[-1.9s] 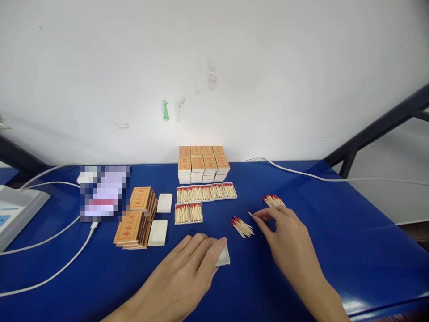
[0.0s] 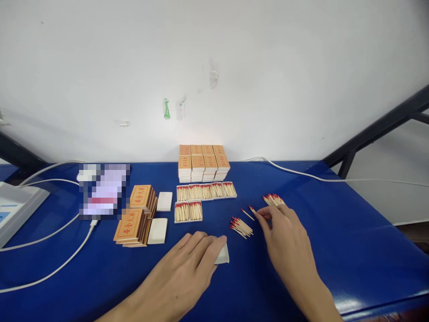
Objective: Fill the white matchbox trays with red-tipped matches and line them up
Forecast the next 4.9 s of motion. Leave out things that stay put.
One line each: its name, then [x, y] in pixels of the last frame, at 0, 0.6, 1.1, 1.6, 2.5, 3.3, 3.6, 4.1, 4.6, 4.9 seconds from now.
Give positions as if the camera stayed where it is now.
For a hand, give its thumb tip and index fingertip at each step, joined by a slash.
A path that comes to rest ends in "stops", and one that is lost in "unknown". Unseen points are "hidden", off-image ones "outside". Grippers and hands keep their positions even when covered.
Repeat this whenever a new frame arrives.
white matchbox tray: [222, 254] [222, 254] [222, 254] [222, 254] [222, 254] [222, 254] [221, 254] [216, 253] [212, 253] [219, 255]
bunch of red-tipped matches: [241, 227] [241, 225] [241, 229] [241, 229] [240, 230] [239, 226] [238, 227] [233, 244] [215, 254] [219, 255]
left hand: [210, 260]/[226, 238] [213, 260]/[226, 239] [213, 260]/[225, 239] [212, 258]/[225, 239] [209, 260]/[226, 239] [207, 260]/[225, 238] [213, 262]/[225, 238] [208, 262]/[220, 229] stops
right hand: [260, 208]/[257, 217] [234, 227]/[242, 216] [251, 218]/[253, 213] [268, 206]/[267, 201] [248, 220]/[243, 225] [237, 225]/[236, 228] [236, 225]/[235, 229] [234, 243]/[230, 249] [229, 256]/[212, 260] [231, 255]/[226, 251]

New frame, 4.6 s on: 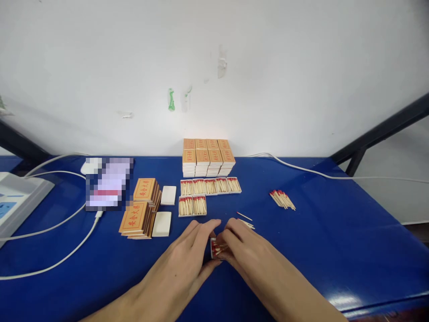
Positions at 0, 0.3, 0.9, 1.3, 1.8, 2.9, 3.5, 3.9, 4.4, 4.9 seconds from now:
small bunch of red-tipped matches: [247, 224] [247, 224] [247, 224] [247, 224] [247, 224] [247, 224] [238, 227] [244, 218] [222, 242] [222, 243]
right hand: [232, 250]/[216, 254] [235, 249]/[230, 245] [254, 237]/[251, 236] [255, 226]/[251, 220] [245, 225]/[244, 215] [251, 227]/[248, 212] [244, 224]/[240, 230] [250, 218]/[246, 221] [232, 245]/[221, 249] [225, 249]/[220, 244]

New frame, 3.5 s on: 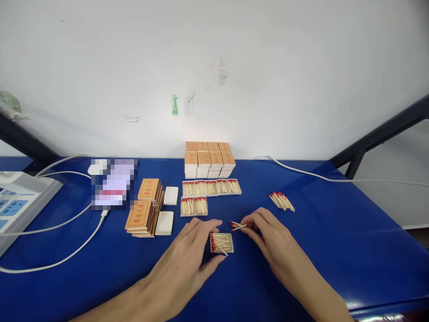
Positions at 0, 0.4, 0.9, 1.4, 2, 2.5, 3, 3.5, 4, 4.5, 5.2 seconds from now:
white matchbox tray: [222, 242] [220, 244] [221, 243] [222, 243] [223, 246] [221, 247] [223, 256] [221, 251] [223, 245] [224, 237] [215, 205]
small bunch of red-tipped matches: [239, 226] [244, 218] [223, 240] [222, 241] hidden hidden hidden hidden hidden hidden hidden
single red-tipped match: hidden [238, 224] hidden hidden [241, 227] [241, 227] [240, 230] [226, 246] hidden hidden hidden
left hand: [218, 251]/[224, 224] [220, 254]/[225, 228] [215, 252]/[225, 224] [217, 254]/[225, 226] [208, 246]/[227, 234] [213, 249]/[231, 245] [228, 274]/[232, 239] [217, 265]/[229, 229] [211, 250]/[227, 225] [212, 245]/[224, 237] [220, 271]/[227, 284]
right hand: [244, 223]/[240, 230] [250, 217]/[246, 221] [232, 244]/[221, 247] [226, 247]/[221, 243] [233, 243]/[233, 251] [228, 241]/[234, 250] [248, 230]/[243, 229] [240, 242]/[235, 247] [232, 250]/[226, 237] [227, 248]/[222, 227] [221, 214]/[218, 195]

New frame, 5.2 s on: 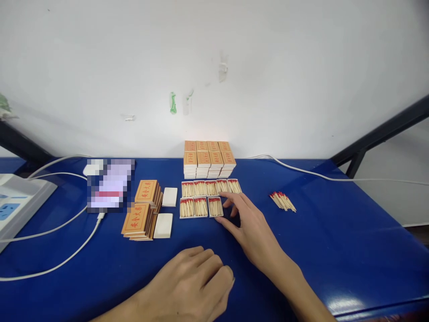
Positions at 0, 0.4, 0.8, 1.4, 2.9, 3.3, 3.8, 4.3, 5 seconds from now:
white matchbox tray: [164, 225] [164, 225] [167, 241] [220, 248] [219, 252] [224, 250] stops
pile of red-tipped matches: [282, 201] [282, 201] [282, 201] [282, 201] [268, 208] stops
single red-tipped match: hidden hidden hidden hidden hidden [258, 209] [254, 214] [251, 220] [251, 220]
left hand: [221, 276]/[228, 290] [232, 299]/[224, 313] [199, 313]/outside [208, 265]/[234, 248] [218, 264]/[230, 259] [207, 258]/[231, 252] [209, 258]/[231, 248] [210, 259]/[231, 248] [215, 258]/[233, 244]
right hand: [221, 216]/[218, 196] [214, 216]/[214, 200] [177, 257]/[175, 255] [227, 264]/[220, 271] [267, 212]/[263, 206] [263, 212]/[261, 215] [259, 215]/[258, 219] [260, 213]/[259, 218] [263, 213]/[263, 218]

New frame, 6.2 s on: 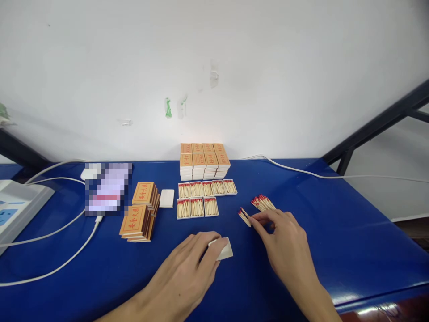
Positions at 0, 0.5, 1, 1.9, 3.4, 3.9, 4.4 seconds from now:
right hand: [252, 212]/[252, 222] [255, 210]/[255, 219] [258, 210]/[260, 217] [255, 203]/[254, 207] [255, 212]/[255, 214] [251, 210]/[251, 219] [265, 210]/[265, 213]

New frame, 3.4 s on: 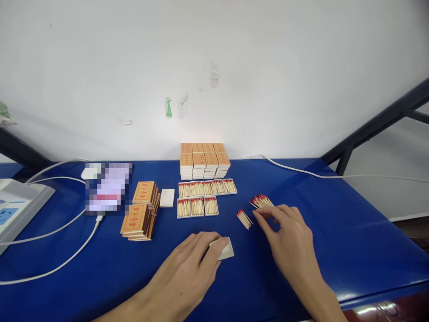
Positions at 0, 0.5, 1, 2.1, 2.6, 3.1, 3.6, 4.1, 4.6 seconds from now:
right hand: [255, 210]/[255, 213] [250, 208]/[251, 218] [264, 209]/[264, 212] [255, 214]/[254, 220] [250, 210]/[251, 219] [257, 205]/[256, 212] [257, 204]/[256, 208] [260, 202]/[259, 205] [259, 200]/[258, 205]

